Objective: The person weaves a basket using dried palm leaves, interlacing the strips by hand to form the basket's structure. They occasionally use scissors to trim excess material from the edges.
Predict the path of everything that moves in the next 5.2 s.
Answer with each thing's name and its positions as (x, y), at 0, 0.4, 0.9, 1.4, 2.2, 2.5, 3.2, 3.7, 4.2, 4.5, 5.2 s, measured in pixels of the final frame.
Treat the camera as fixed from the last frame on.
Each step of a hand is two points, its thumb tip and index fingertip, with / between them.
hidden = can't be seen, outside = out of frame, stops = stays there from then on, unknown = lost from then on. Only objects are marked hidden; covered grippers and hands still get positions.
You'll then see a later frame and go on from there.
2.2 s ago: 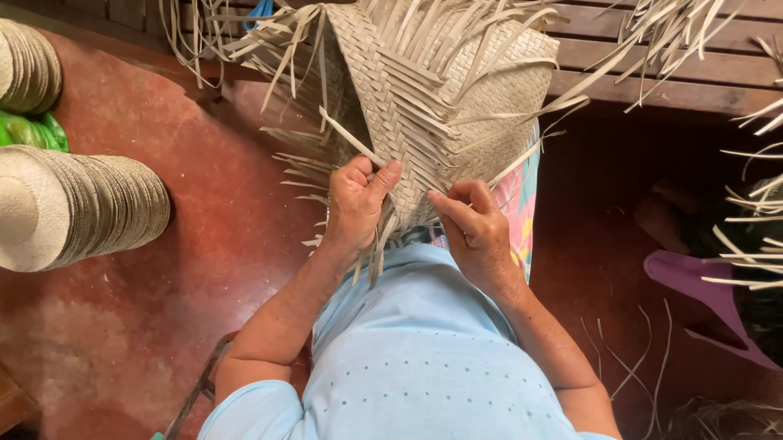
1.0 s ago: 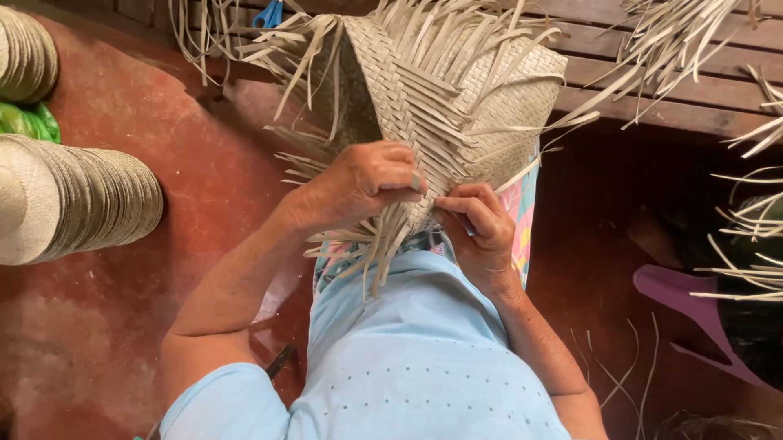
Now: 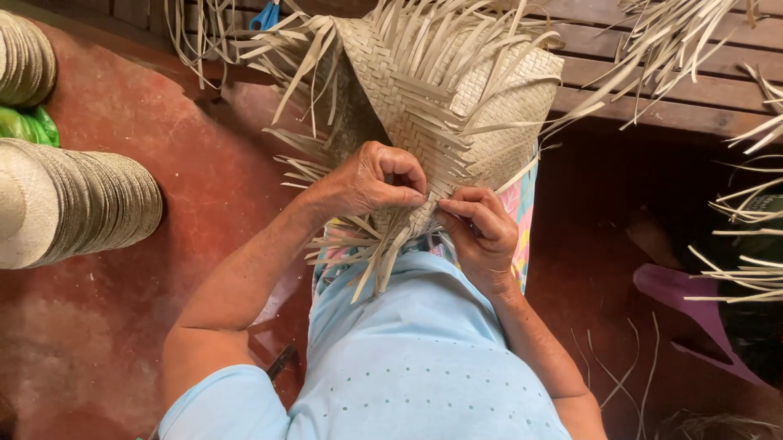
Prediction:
woven palm-leaf basket: (428, 117) (429, 117) (428, 117) (428, 116) (425, 114) (427, 114) (405, 112) (350, 89) (364, 84) (392, 94) (400, 95)
left hand: (428, 206)/(425, 196) (432, 200)/(431, 193) (431, 206)/(428, 195) (421, 203)/(427, 197) (415, 188)/(401, 183) (397, 165)/(392, 178) (401, 181)/(394, 182) (348, 166)/(353, 161) (369, 150)/(373, 147) (390, 165)/(389, 157) (399, 173)/(393, 167)
right hand: (437, 211)/(441, 203) (441, 208)/(445, 202) (442, 208)/(442, 202) (442, 211)/(432, 203) (438, 215)/(428, 207) (438, 213)/(427, 208) (418, 200)/(410, 191) (380, 179)/(374, 166) (382, 176)/(378, 163) (404, 181)/(398, 170) (415, 181)/(407, 173)

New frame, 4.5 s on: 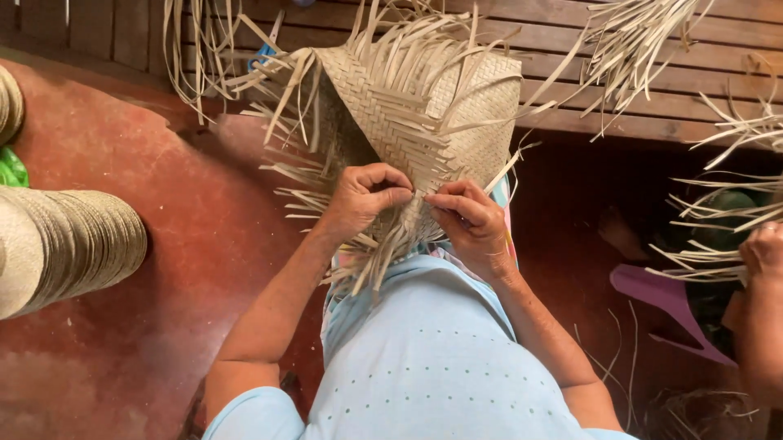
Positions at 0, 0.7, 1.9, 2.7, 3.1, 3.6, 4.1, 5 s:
left hand: (414, 194)/(412, 186) (423, 200)/(417, 195) (430, 196)/(423, 186) (425, 198)/(421, 189) (408, 197)/(407, 191) (413, 195)/(410, 191) (372, 188)/(348, 184) (433, 200)/(418, 204)
right hand: (430, 207)/(426, 199) (441, 207)/(435, 200) (437, 206)/(430, 198) (432, 206)/(433, 185) (437, 194)/(436, 190) (438, 183)/(437, 182) (440, 183)/(441, 182) (434, 205)/(437, 205)

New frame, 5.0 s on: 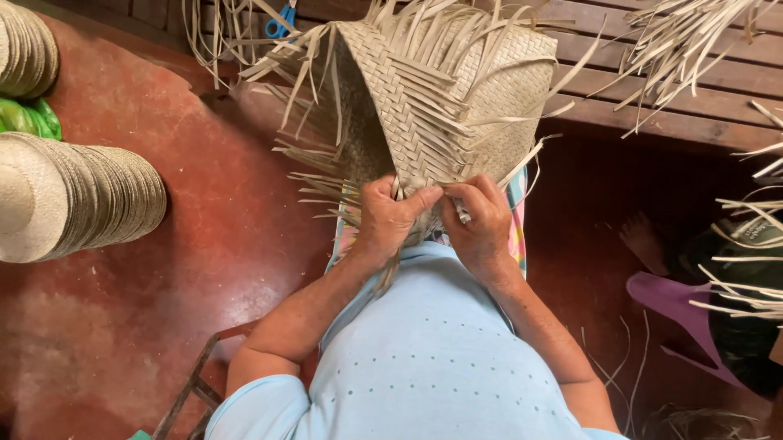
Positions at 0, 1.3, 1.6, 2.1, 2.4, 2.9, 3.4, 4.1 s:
left hand: (443, 188)/(427, 190) (422, 198)/(418, 193) (419, 202)/(419, 197) (410, 198)/(411, 196) (402, 199)/(411, 202) (396, 197)/(406, 199) (408, 244)/(399, 258) (409, 231)/(413, 222)
right hand: (443, 193)/(446, 194) (445, 205)/(434, 201) (442, 203)/(431, 200) (446, 203)/(424, 192) (435, 199)/(423, 193) (432, 196)/(422, 194) (425, 198)/(424, 186) (426, 195)/(420, 187)

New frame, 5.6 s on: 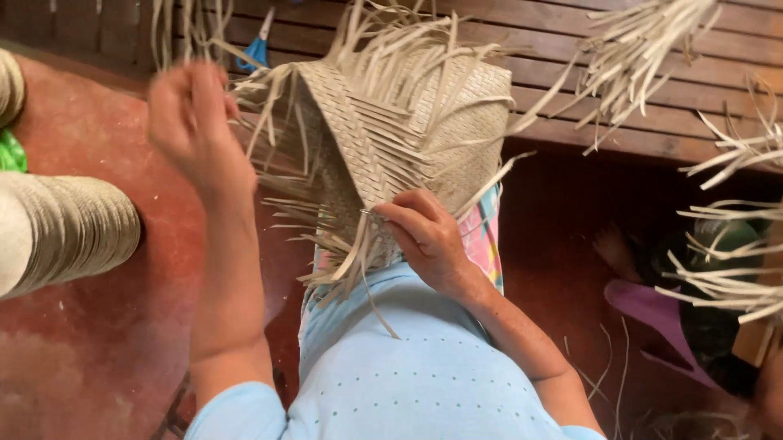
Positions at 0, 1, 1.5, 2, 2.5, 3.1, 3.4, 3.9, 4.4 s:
woven palm-leaf basket: (398, 149) (374, 135) (369, 132) (366, 132) (364, 145) (372, 143) (368, 145) (374, 143) (379, 144)
blue-handled scissors: (258, 45) (262, 42) (266, 42) (233, 59) (342, 231) (336, 233) (335, 205) (366, 217) (372, 218)
left hand: (206, 70)/(217, 81) (252, 51)/(251, 53) (260, 43)/(258, 43) (239, 87)/(245, 87) (326, 281)/(336, 247) (337, 295)/(355, 256) (349, 249)/(333, 212) (345, 257)/(344, 203) (343, 262)/(333, 235)
right hand: (388, 218)/(378, 207) (408, 216)/(395, 203) (355, 210)/(362, 223) (343, 213)/(346, 211) (357, 196)/(352, 187) (366, 189)/(369, 181) (368, 179)/(370, 185) (377, 186)/(382, 178) (389, 203)/(391, 194)

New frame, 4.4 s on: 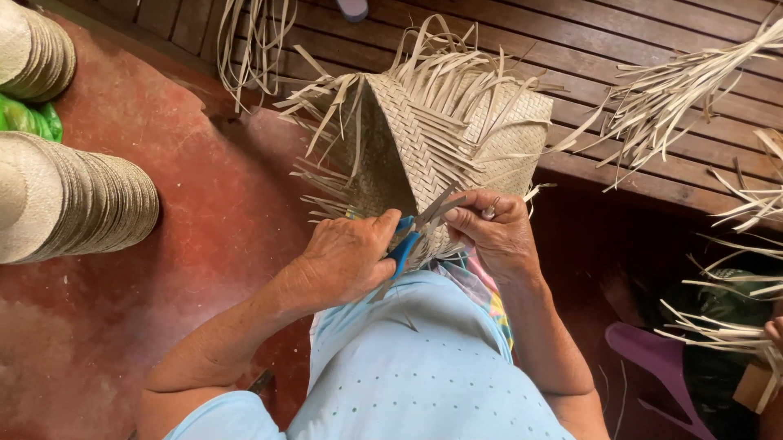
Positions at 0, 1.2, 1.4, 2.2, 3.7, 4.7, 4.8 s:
left hand: (390, 264)/(383, 238) (386, 260)/(383, 238) (383, 259)/(383, 240) (381, 250)/(384, 231) (387, 253)/(393, 209) (386, 251)/(395, 211) (390, 251)/(400, 230)
right hand: (443, 213)/(445, 205) (434, 211)/(438, 204) (432, 210)/(437, 205) (430, 215)/(432, 213) (425, 217)/(427, 219) (420, 212)/(420, 216) (431, 211)/(429, 212)

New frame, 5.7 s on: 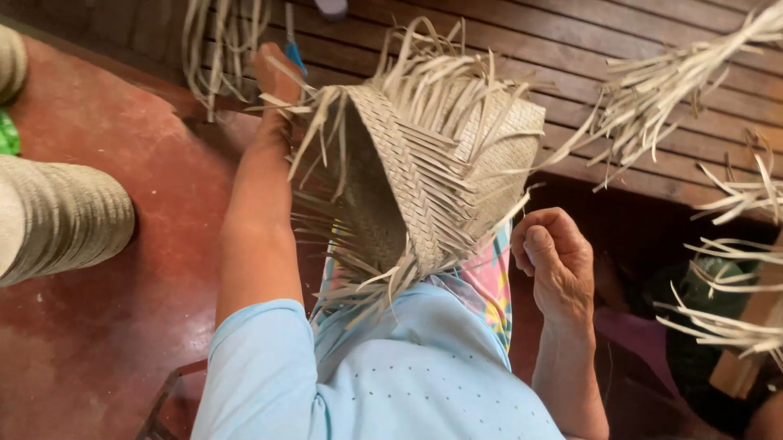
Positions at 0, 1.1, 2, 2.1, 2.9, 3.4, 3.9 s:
blue-handled scissors: (292, 46) (320, 73) stops
left hand: (280, 61)/(282, 69) (425, 232)/(408, 249) (413, 247)/(409, 261) (413, 246)/(419, 251) (417, 260)/(411, 257) (414, 245)/(409, 242) (418, 245)/(416, 245)
right hand: (533, 225)/(522, 232) (447, 259)/(443, 249) (428, 248)/(427, 238) stops

